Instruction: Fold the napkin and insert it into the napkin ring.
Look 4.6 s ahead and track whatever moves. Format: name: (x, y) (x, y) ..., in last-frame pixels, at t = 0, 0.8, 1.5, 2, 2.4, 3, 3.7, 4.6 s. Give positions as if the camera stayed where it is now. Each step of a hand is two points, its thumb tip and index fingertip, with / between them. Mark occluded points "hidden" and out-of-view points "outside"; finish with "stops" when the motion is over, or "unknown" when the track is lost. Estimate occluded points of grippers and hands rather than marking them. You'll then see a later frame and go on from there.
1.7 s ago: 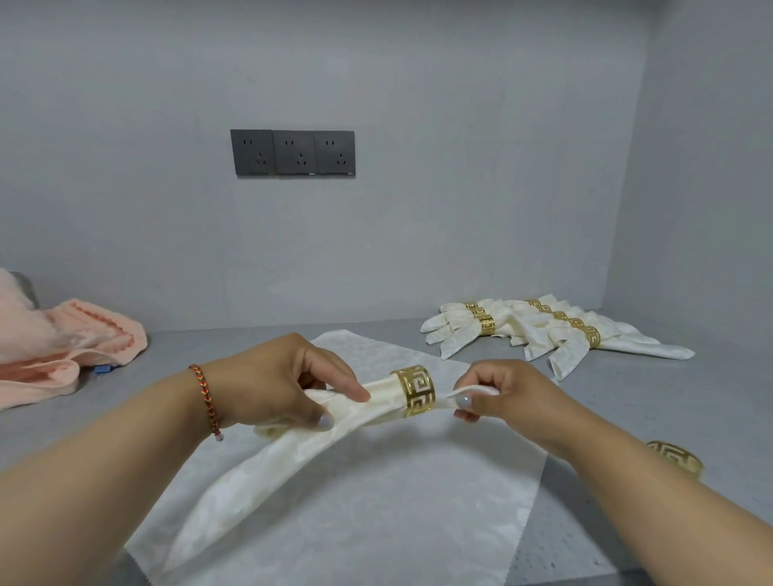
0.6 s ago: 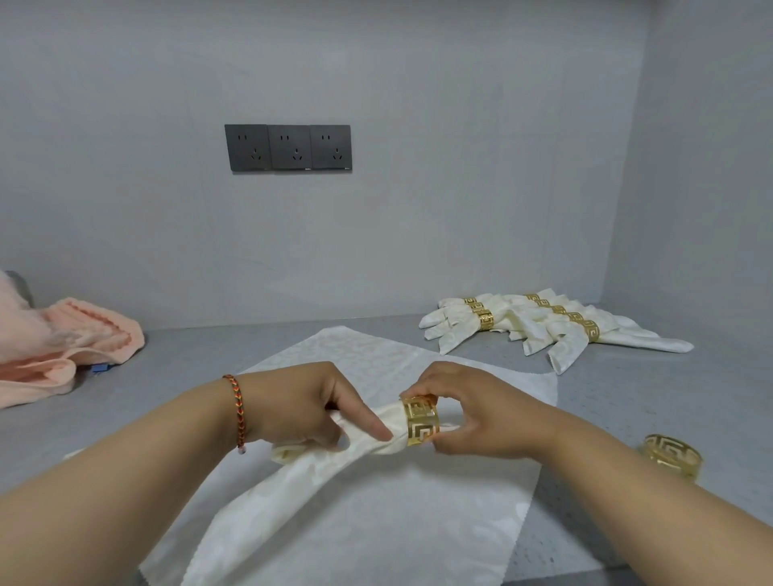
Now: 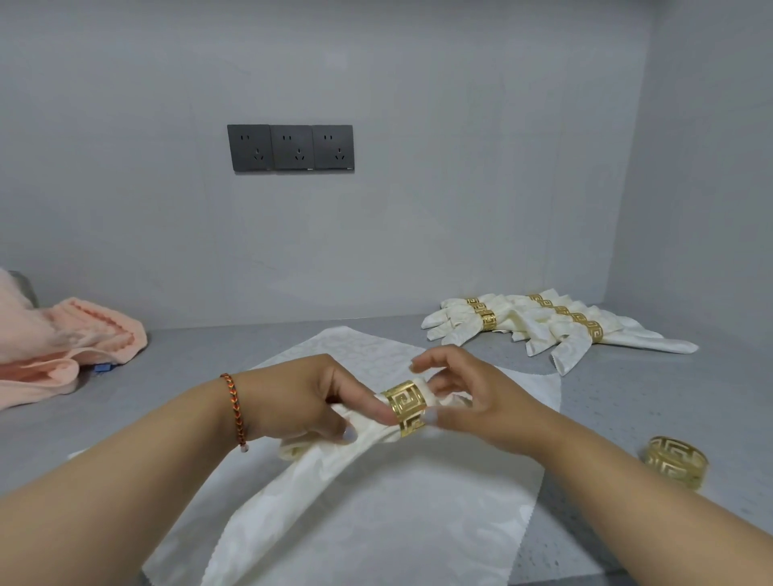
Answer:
cream cloth napkin: (356, 441) (378, 426) (378, 418) (398, 384) (464, 349) (482, 341) (478, 338) (510, 329)
gold napkin ring: (407, 407) (415, 413) (396, 406) (417, 376) (482, 344) (496, 336) (498, 329) (497, 329)
left hand: (355, 439)/(403, 416) (435, 396)/(397, 412) (401, 411)/(398, 399) (386, 385)/(390, 369) (460, 345)/(449, 345) (474, 328)/(454, 326) (437, 310)/(427, 312) (351, 515)/(361, 450)
right hand: (414, 419)/(411, 371) (421, 392)/(427, 404) (442, 378)/(445, 392) (461, 357)/(477, 370) (511, 323)/(523, 327) (519, 310)/(525, 307) (492, 291)/(500, 295) (369, 454)/(359, 422)

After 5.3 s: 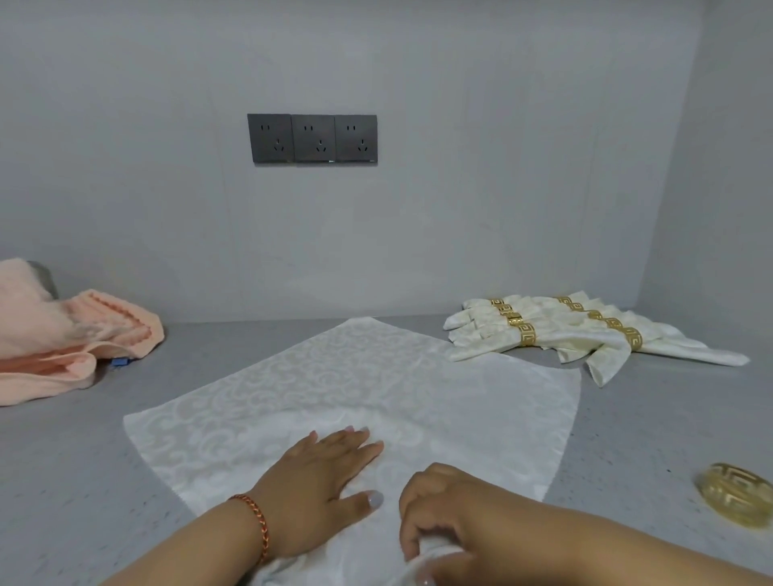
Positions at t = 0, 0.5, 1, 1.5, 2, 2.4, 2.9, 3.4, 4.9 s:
cream damask napkin: (374, 423) (368, 428) (363, 446) (377, 450) (380, 422) (381, 430) (377, 413) (375, 416) (375, 429)
left hand: (383, 491)/(387, 434) (364, 470)/(359, 488) (363, 491)/(312, 530) (349, 393)/(313, 415) (349, 353)/(335, 360) (357, 353)/(338, 356) (351, 348)/(350, 343) (350, 351)/(351, 356) (357, 367)/(345, 369)
right hand: (405, 564)/(402, 552) (394, 460)/(425, 486) (455, 485)/(501, 516) (422, 386)/(457, 400) (398, 343)/(412, 349) (385, 352)/(399, 346) (378, 347)/(383, 345) (395, 351)/(380, 353) (380, 368)/(391, 364)

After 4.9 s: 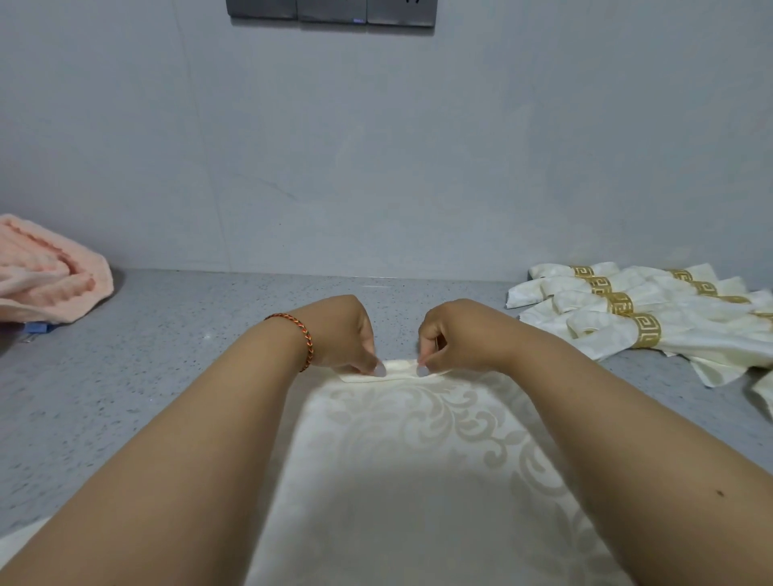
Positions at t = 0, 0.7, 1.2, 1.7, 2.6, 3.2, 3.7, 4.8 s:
cream damask napkin: (411, 483) (411, 482) (406, 487) (410, 488) (405, 499) (402, 504) (401, 508) (404, 512)
left hand: (384, 368)/(366, 371) (367, 381)/(359, 375) (351, 375)/(371, 382) (372, 392)/(365, 373) (357, 401)/(346, 415) (334, 419)/(347, 432) (358, 451)/(341, 445) (355, 479)/(345, 437)
right hand: (418, 369)/(435, 364) (427, 376)/(428, 365) (453, 375)/(438, 384) (430, 389)/(427, 368) (445, 406)/(468, 408) (473, 416)/(469, 430) (447, 439)/(449, 429) (457, 477)/(446, 441)

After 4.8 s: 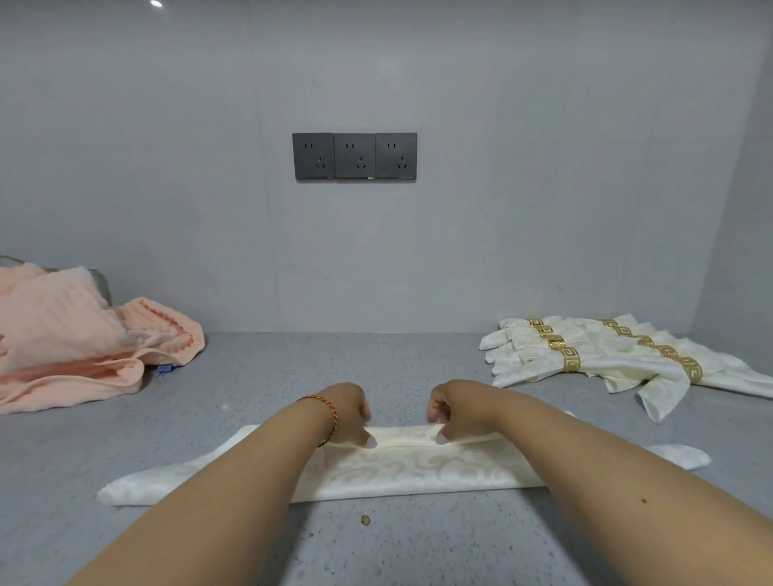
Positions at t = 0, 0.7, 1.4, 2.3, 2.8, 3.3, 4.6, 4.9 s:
cream damask napkin: (405, 462) (408, 472) (404, 476) (408, 502) (381, 512) (340, 510) (396, 503) (423, 497)
left hand: (375, 439)/(368, 420) (359, 454)/(361, 465) (355, 471)/(355, 465) (376, 515)/(400, 481) (343, 496)/(374, 508) (309, 500)/(302, 492) (354, 475)/(341, 482) (383, 475)/(376, 483)
right hand: (435, 438)/(429, 421) (459, 447)/(464, 458) (463, 448)/(454, 453) (460, 517)/(424, 480) (388, 505)/(357, 490) (351, 526)/(353, 519) (366, 475)/(375, 489) (383, 490)/(383, 491)

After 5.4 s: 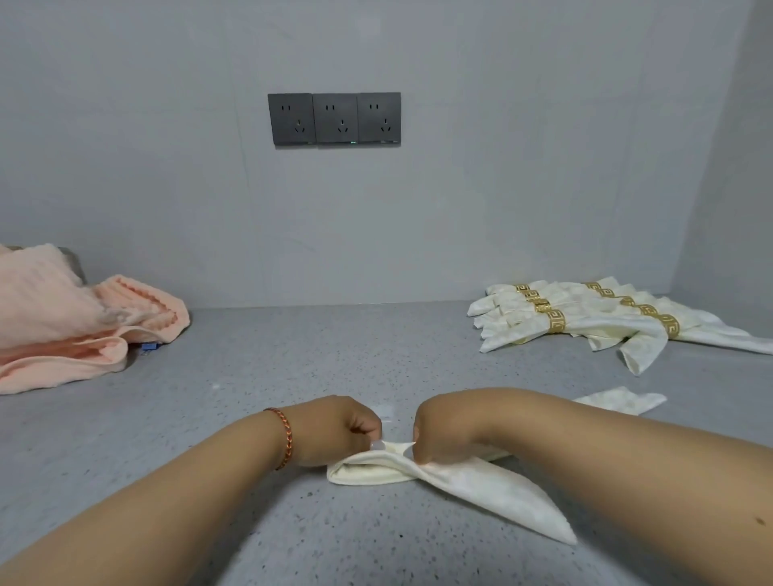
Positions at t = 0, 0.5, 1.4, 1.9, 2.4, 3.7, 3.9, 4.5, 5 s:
cream damask napkin: (423, 468) (438, 476) (441, 468) (451, 467) (453, 464) (413, 473) (411, 477) (416, 484) (430, 473)
left hand: (384, 438)/(371, 456) (385, 436)/(386, 450) (385, 549)/(407, 505) (383, 552)/(407, 505) (384, 521)/(410, 472) (407, 461)/(390, 452) (407, 463)/(402, 442) (414, 470)/(419, 452) (436, 449)/(449, 444)
right hand: (406, 453)/(422, 451) (406, 450)/(427, 459) (447, 405)/(460, 401) (475, 446)/(474, 424) (505, 412)/(472, 438) (419, 433)/(446, 434) (417, 457)/(423, 438) (428, 474)/(433, 458) (462, 458)/(452, 445)

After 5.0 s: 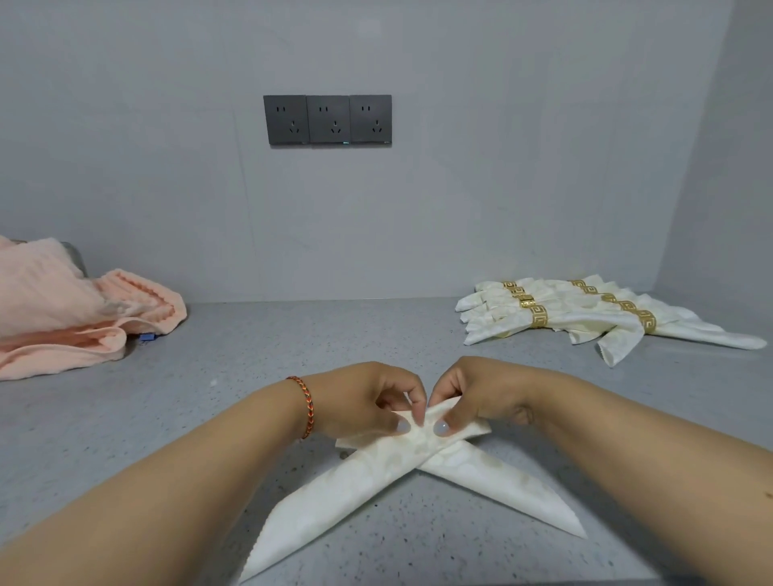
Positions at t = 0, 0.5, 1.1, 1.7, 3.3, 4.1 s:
cream damask napkin: (405, 449) (427, 444) (443, 427) (423, 419) (421, 450) (428, 456)
gold napkin ring: (737, 467) (737, 467) (668, 439) (578, 452) (519, 438) (518, 438)
left hand: (411, 427)/(422, 422) (428, 432)/(449, 418) (434, 429)/(468, 404) (411, 428)/(444, 400) (409, 453)/(459, 429) (413, 461)/(482, 434)
right hand: (436, 437)/(427, 425) (565, 375)/(553, 359) (670, 471)/(652, 426) (577, 488)/(581, 441) (513, 467)/(515, 420) (509, 452)/(523, 422)

